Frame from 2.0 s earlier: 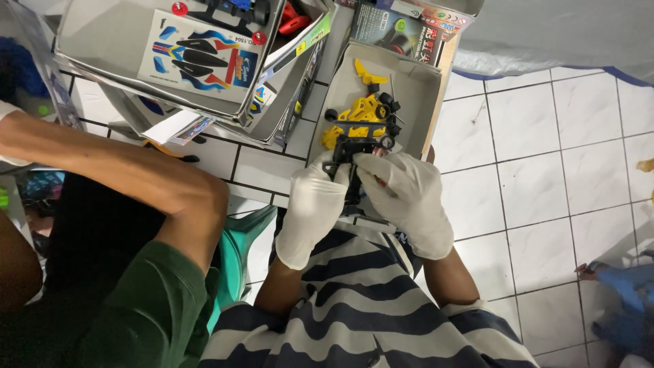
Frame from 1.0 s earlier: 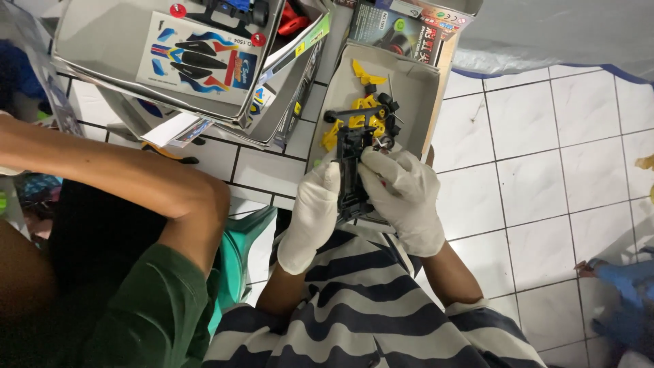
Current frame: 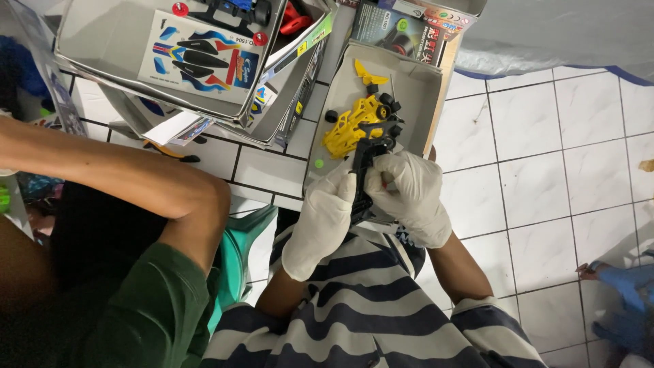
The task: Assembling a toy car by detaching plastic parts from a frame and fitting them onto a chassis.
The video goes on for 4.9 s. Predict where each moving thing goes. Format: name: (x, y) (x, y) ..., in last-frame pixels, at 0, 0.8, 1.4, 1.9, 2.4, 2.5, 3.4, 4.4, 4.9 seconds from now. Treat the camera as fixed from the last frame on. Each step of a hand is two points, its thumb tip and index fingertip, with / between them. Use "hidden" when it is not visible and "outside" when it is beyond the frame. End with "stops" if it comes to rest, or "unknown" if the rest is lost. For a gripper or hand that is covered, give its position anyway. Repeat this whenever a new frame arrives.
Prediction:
black toy car chassis: (363, 169) (355, 166) (376, 144) (378, 153) (383, 149) (382, 135) (401, 93) (368, 127) (368, 127)
small silver and blue motor: hidden hidden (365, 186) (365, 186) (365, 186) (365, 186) (362, 190) (369, 180) (382, 165)
left hand: (353, 172)/(363, 158) (348, 162)/(358, 141) (386, 163)/(364, 139) (385, 159)/(377, 154) (343, 149)/(349, 127) (332, 148)/(340, 123) (356, 192)/(366, 174) (372, 192)/(357, 175) (237, 171)/(231, 158)
right hand: (380, 165)/(386, 157) (364, 171)/(362, 163) (434, 148)/(429, 134) (415, 138)/(433, 117) (413, 127)/(419, 126) (433, 123)/(437, 125) (441, 121)/(462, 95) (375, 176)/(371, 158) (391, 157)/(392, 149)

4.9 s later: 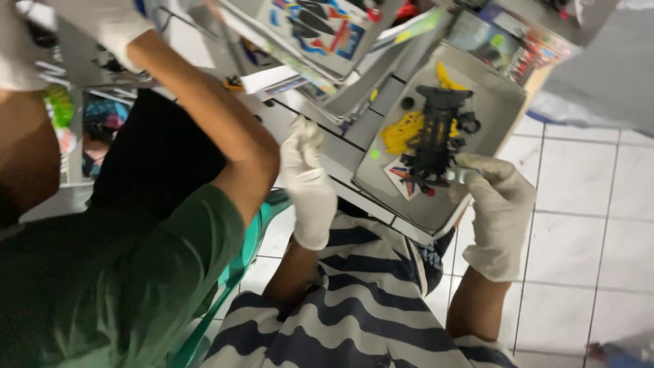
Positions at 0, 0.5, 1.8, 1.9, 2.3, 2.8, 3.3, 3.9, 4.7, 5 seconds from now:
yellow and black pliers: (231, 82) (242, 87) (288, 119) (294, 122) (307, 130) (306, 130) (314, 176) (399, 216) (424, 133) (505, 164)
small silver and blue motor: (457, 174) (450, 193) (445, 185) (445, 184) (444, 185) (444, 188) (442, 186) (459, 175) (457, 158) (451, 161)
left hand: (310, 141)/(308, 126) (301, 109)/(265, 100) (326, 154)/(326, 134) (333, 158)/(333, 138) (325, 185)/(324, 176) (325, 167)/(318, 177) (326, 214)/(320, 217) (389, 237)/(393, 235) (440, 168)/(450, 163) (452, 177)/(450, 174)
right hand: (463, 171)/(467, 163) (461, 187)/(456, 178) (451, 184)/(453, 169) (450, 184)/(452, 168) (452, 183)/(453, 169) (448, 185)/(448, 170) (448, 182)/(448, 168) (452, 176)/(463, 165) (454, 170)/(463, 162) (487, 219)/(478, 156)

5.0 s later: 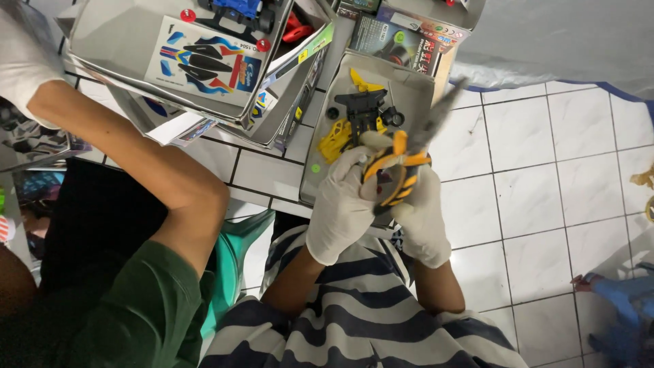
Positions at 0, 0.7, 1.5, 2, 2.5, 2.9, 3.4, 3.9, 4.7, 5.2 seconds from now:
yellow and black pliers: (405, 153) (469, 132) (407, 182) (399, 197) (401, 211) (369, 242) (364, 239) stops
small silver and blue motor: (359, 163) (348, 172) (357, 157) (361, 181) (358, 198) (330, 218) (326, 214) (326, 214) (332, 206) (332, 204)
left hand: (376, 172)/(375, 169) (355, 162)/(369, 154) (378, 165)/(363, 143) (378, 185)/(369, 161) (367, 200)/(365, 179) (337, 222)/(339, 203) (332, 217)/(337, 204) (334, 219)/(336, 200) (339, 210)/(341, 191) (341, 208)/(341, 191)
right hand: (397, 211)/(386, 149) (413, 162)/(431, 153) (418, 210)/(416, 192) (413, 226)/(408, 208) (414, 229)/(411, 219) (372, 279)/(373, 252) (356, 276)/(368, 246) (355, 276)/(367, 247) (360, 270)/(370, 245) (355, 277)/(368, 246)

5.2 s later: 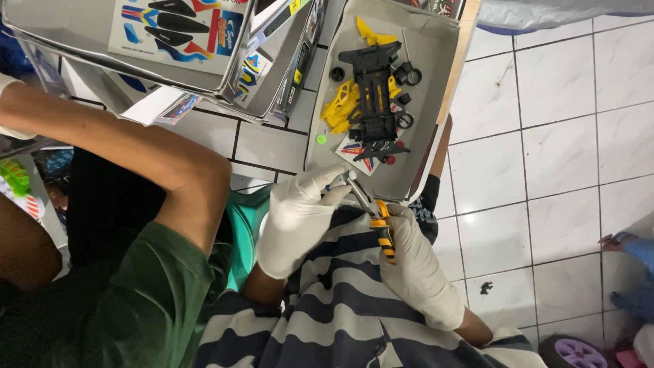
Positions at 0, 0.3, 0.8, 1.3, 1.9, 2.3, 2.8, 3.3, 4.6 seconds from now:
yellow and black pliers: (376, 213) (378, 211) (382, 211) (393, 204) (458, 169) (434, 161) (272, 200) (251, 168) (214, 139)
small silver and blue motor: (338, 181) (341, 176) (348, 174) (355, 166) (344, 167) (337, 167) (326, 168) stops
left hand: (348, 186)/(347, 167) (353, 181)/(351, 162) (357, 179)/(358, 158) (359, 171)/(365, 156) (357, 155)/(361, 137) (393, 178)/(393, 134) (295, 197)/(299, 184) (271, 161)/(258, 161) (276, 148)/(255, 126)
right hand: (366, 254)/(380, 222) (367, 254)/(382, 225) (370, 254)/(384, 230) (398, 242)/(393, 233) (448, 205)/(443, 193) (409, 202)/(419, 171) (360, 256)/(357, 208) (397, 250)/(395, 220) (438, 194)/(435, 184)

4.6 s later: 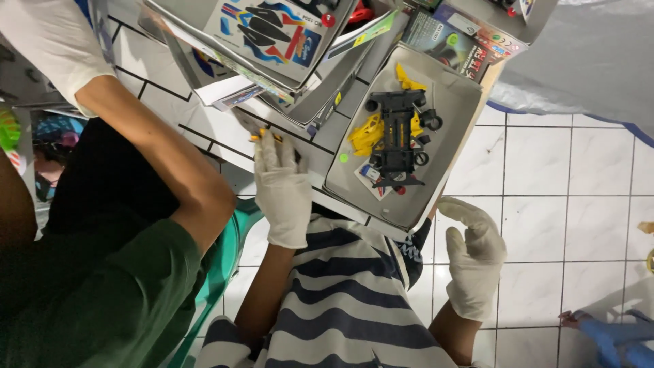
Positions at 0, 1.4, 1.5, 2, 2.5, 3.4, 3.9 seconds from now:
yellow and black pliers: (261, 135) (259, 112) stops
gray cardboard parts tray: (404, 137) (405, 148) (406, 145) (414, 129) (413, 125) (416, 136) (421, 141)
left hand: (300, 158)/(286, 134) (332, 200)/(329, 172) (339, 199)/(335, 171) (354, 196)/(346, 168) (354, 197)/(352, 176) (349, 184)/(354, 168) (337, 177)/(345, 163)
right hand: (451, 225)/(448, 216) (443, 204)/(466, 165) (441, 199)/(467, 163) (377, 208)/(374, 196) (390, 194)/(380, 195) (367, 225)/(378, 210) (393, 228)/(381, 225)

